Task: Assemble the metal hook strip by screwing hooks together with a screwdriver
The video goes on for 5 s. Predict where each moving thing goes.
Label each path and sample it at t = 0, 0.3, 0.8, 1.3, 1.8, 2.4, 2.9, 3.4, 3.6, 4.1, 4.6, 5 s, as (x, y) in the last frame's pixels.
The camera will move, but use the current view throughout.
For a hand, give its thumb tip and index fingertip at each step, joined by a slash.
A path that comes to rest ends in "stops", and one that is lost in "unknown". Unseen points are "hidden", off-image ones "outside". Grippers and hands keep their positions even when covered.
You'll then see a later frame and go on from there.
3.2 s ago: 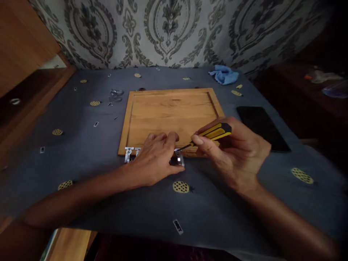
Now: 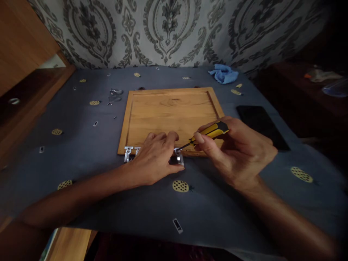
yellow and black screwdriver: (208, 133) (205, 135) (203, 131) (215, 132) (207, 133) (206, 133) (207, 134) (209, 134) (209, 134) (210, 133) (216, 133) (209, 135)
right hand: (193, 132)/(204, 142) (190, 137)/(198, 141) (191, 136)/(196, 137) (200, 132)/(207, 133) (192, 134)/(200, 140) (188, 136)/(196, 139) (187, 136)/(201, 146) (188, 134)/(204, 148) (188, 132)/(209, 149) (186, 132)/(208, 145) (198, 130)/(215, 147) (189, 134)/(207, 147)

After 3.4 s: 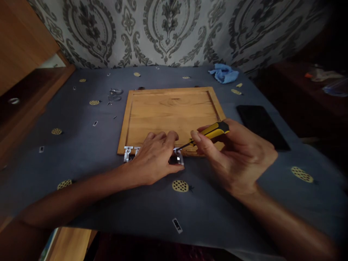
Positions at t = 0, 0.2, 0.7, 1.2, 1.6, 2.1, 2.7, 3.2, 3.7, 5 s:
yellow and black screwdriver: (209, 133) (209, 133) (210, 133) (216, 132) (209, 135) (207, 135) (227, 128) (214, 132) stops
right hand: (188, 133)/(204, 148) (188, 132)/(209, 149) (185, 132)/(208, 144) (198, 129)/(215, 147) (189, 134)/(207, 147) (190, 137)/(196, 143) (208, 124)/(212, 137) (200, 128)/(206, 139) (197, 130)/(202, 142) (195, 131)/(202, 142)

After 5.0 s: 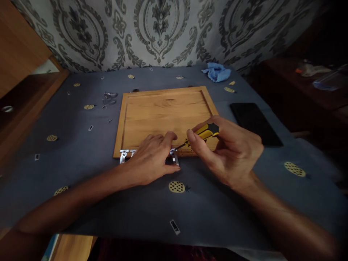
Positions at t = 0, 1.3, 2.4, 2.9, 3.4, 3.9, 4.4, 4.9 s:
yellow and black screwdriver: (201, 134) (203, 131) (209, 129) (208, 137) (202, 138) (198, 136) (193, 135) (192, 135)
left hand: (177, 165)/(177, 144) (153, 150)/(154, 143) (178, 171)/(175, 145) (175, 165)/(174, 146) stops
right hand: (186, 133)/(193, 144) (187, 127)/(193, 136) (193, 125)/(198, 133) (191, 133)/(198, 144) (184, 135)/(194, 143) (177, 140)/(187, 140) (179, 141)/(188, 147) (179, 138)/(186, 146)

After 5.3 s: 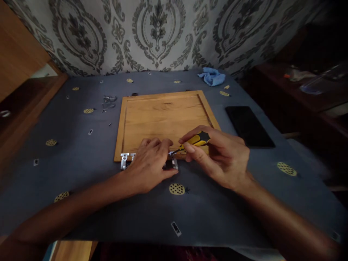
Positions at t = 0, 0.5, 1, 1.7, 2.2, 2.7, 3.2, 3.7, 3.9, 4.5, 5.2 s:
yellow and black screwdriver: (193, 142) (198, 137) (196, 138) (195, 143) (193, 142) (194, 140) (220, 138) (201, 138) (198, 138) (197, 140) (201, 142)
left hand: (175, 169)/(173, 150) (175, 168)/(172, 151) (175, 168)/(172, 151) (176, 168)/(173, 150) (175, 168)/(172, 153) (175, 168)/(172, 151) (175, 169)/(172, 150) (174, 168)/(172, 150) (175, 168)/(172, 149) (168, 165)/(166, 142) (162, 168)/(162, 152)
right hand: (184, 144)/(183, 149) (185, 137)/(188, 143) (184, 140)/(186, 144) (175, 148)/(189, 151) (174, 149)/(182, 151) (174, 146)/(186, 152) (196, 135)/(198, 141) (181, 138)/(190, 148) (179, 140)/(188, 148) (179, 140)/(187, 150) (183, 140)/(186, 146)

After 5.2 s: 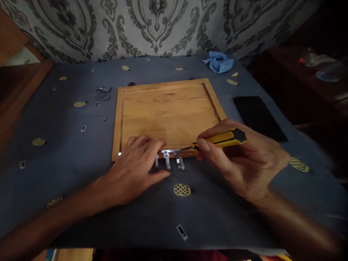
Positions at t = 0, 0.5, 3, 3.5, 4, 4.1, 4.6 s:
yellow and black screwdriver: (218, 141) (217, 148) (228, 136) (228, 136) (227, 136) (229, 138) (231, 136)
left hand: (165, 168)/(165, 151) (183, 171)/(178, 150) (145, 173)/(143, 179) (84, 118)/(86, 117) (102, 120)/(105, 122) stops
right hand: (194, 139)/(198, 147) (192, 147)/(196, 148) (209, 135)/(208, 137) unknown

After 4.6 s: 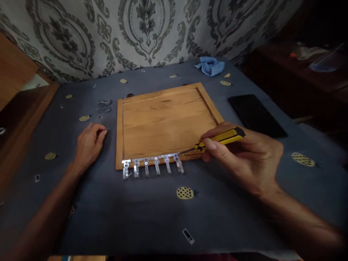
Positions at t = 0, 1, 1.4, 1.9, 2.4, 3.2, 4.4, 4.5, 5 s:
yellow and black screwdriver: (219, 139) (225, 139) (225, 139) (226, 138) (226, 138) (223, 139) (220, 141) stops
left hand: (106, 130)/(107, 133) (174, 156)/(176, 159) (177, 155)/(179, 157) (178, 155)/(179, 159) (177, 156)/(179, 159) (180, 153)/(179, 152) (181, 173)/(175, 149) (181, 173)/(175, 149) (181, 175)/(176, 145)

